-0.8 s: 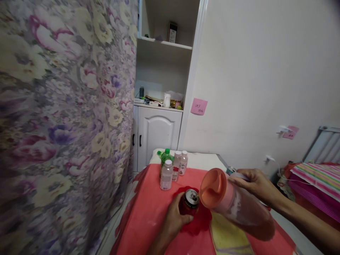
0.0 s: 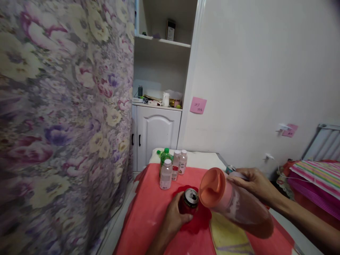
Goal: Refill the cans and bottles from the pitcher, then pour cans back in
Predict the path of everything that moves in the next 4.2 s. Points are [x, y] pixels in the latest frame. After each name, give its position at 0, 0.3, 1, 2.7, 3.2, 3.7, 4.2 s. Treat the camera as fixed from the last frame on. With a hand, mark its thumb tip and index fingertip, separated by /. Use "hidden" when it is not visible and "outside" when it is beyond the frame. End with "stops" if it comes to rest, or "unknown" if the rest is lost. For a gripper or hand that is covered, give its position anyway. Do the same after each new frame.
clear pitcher with orange lid: [236, 203] [235, 204] [235, 204] [230, 188] [229, 189] [231, 191] [231, 191]
left hand: [190, 219]/[188, 191] [190, 220]/[189, 191] [190, 220]/[189, 192] [191, 210]/[184, 189] [193, 212]/[186, 190] [196, 216]/[187, 192] [197, 212]/[188, 191]
right hand: [228, 177]/[239, 187] [227, 176]/[240, 187] [227, 178]/[240, 188] [248, 182]/[244, 189] [248, 186]/[245, 192] [250, 192]/[247, 198] [247, 199]/[249, 192]

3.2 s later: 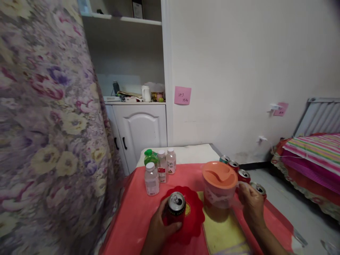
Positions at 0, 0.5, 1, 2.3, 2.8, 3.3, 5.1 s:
red and black soda can: [176, 210] [178, 212] [178, 211] [181, 214] [183, 216] [189, 219] [275, 211]
left hand: [180, 224]/[173, 197] [184, 229]/[175, 199] [183, 225]/[175, 198] [187, 230]/[179, 200] [188, 234]/[181, 201] [190, 237]/[185, 202] unknown
right hand: [240, 183]/[238, 189] [242, 189]/[241, 194] [240, 198]/[242, 188] [182, 229]/[187, 199] [181, 232]/[183, 202] [187, 237]/[190, 206] [269, 214]/[275, 201]

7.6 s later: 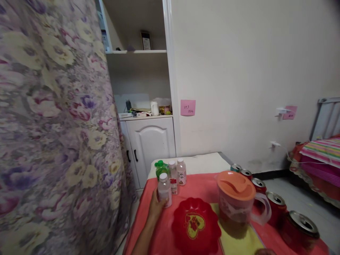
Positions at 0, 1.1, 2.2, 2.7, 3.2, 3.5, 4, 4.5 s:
wide clear plastic bottle with white label: [165, 191] [187, 229] [200, 237] [195, 237] [197, 237] [199, 239] [199, 240] [195, 232]
white bottle cap: [164, 177] [200, 217] [223, 237] [217, 237] [219, 239] [223, 241] [225, 244] [240, 248]
left hand: [167, 197]/[161, 185] [179, 241]/[175, 218] [191, 245]/[189, 222] [188, 246]/[186, 222] [188, 245]/[188, 222] [190, 247]/[190, 224] [192, 249]/[191, 224] [188, 240]/[183, 215]

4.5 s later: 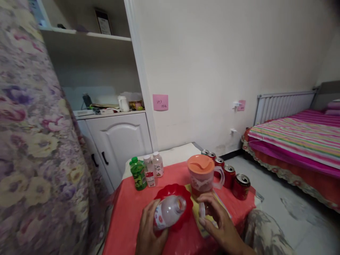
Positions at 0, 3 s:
wide clear plastic bottle with white label: [169, 212] [159, 208]
white bottle cap: [202, 210] [228, 205]

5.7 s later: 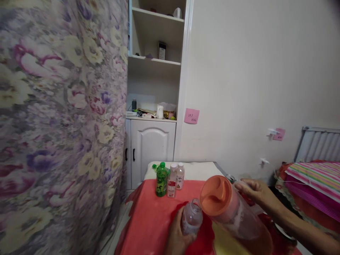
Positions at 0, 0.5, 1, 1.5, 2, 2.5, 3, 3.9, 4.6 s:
clear pitcher with orange lid: [235, 212] [237, 211] [238, 208] [238, 206] [242, 204] [242, 204] [242, 203] [241, 205] [240, 206]
right hand: [236, 183]/[246, 196] [231, 181]/[244, 193] [229, 180]/[241, 189] [228, 178]/[241, 187] [231, 175]/[245, 183] [231, 175]/[245, 184] [230, 175]/[245, 183] [228, 176]/[243, 184] [227, 177]/[243, 185]

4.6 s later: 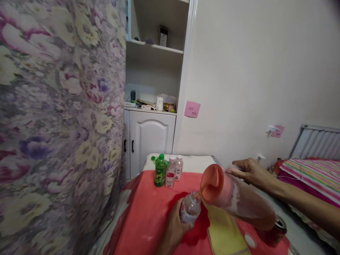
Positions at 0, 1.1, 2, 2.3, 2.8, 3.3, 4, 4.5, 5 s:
clear pitcher with orange lid: [237, 198] [238, 198] [239, 199] [232, 201] [225, 206] [225, 195] [227, 200] stops
right hand: [226, 170]/[241, 178] [226, 170]/[241, 177] [227, 171]/[242, 178] [229, 171]/[241, 182] [238, 177]/[247, 191] [248, 186]/[251, 199] [252, 203]/[247, 203] [252, 242]/[250, 229] unknown

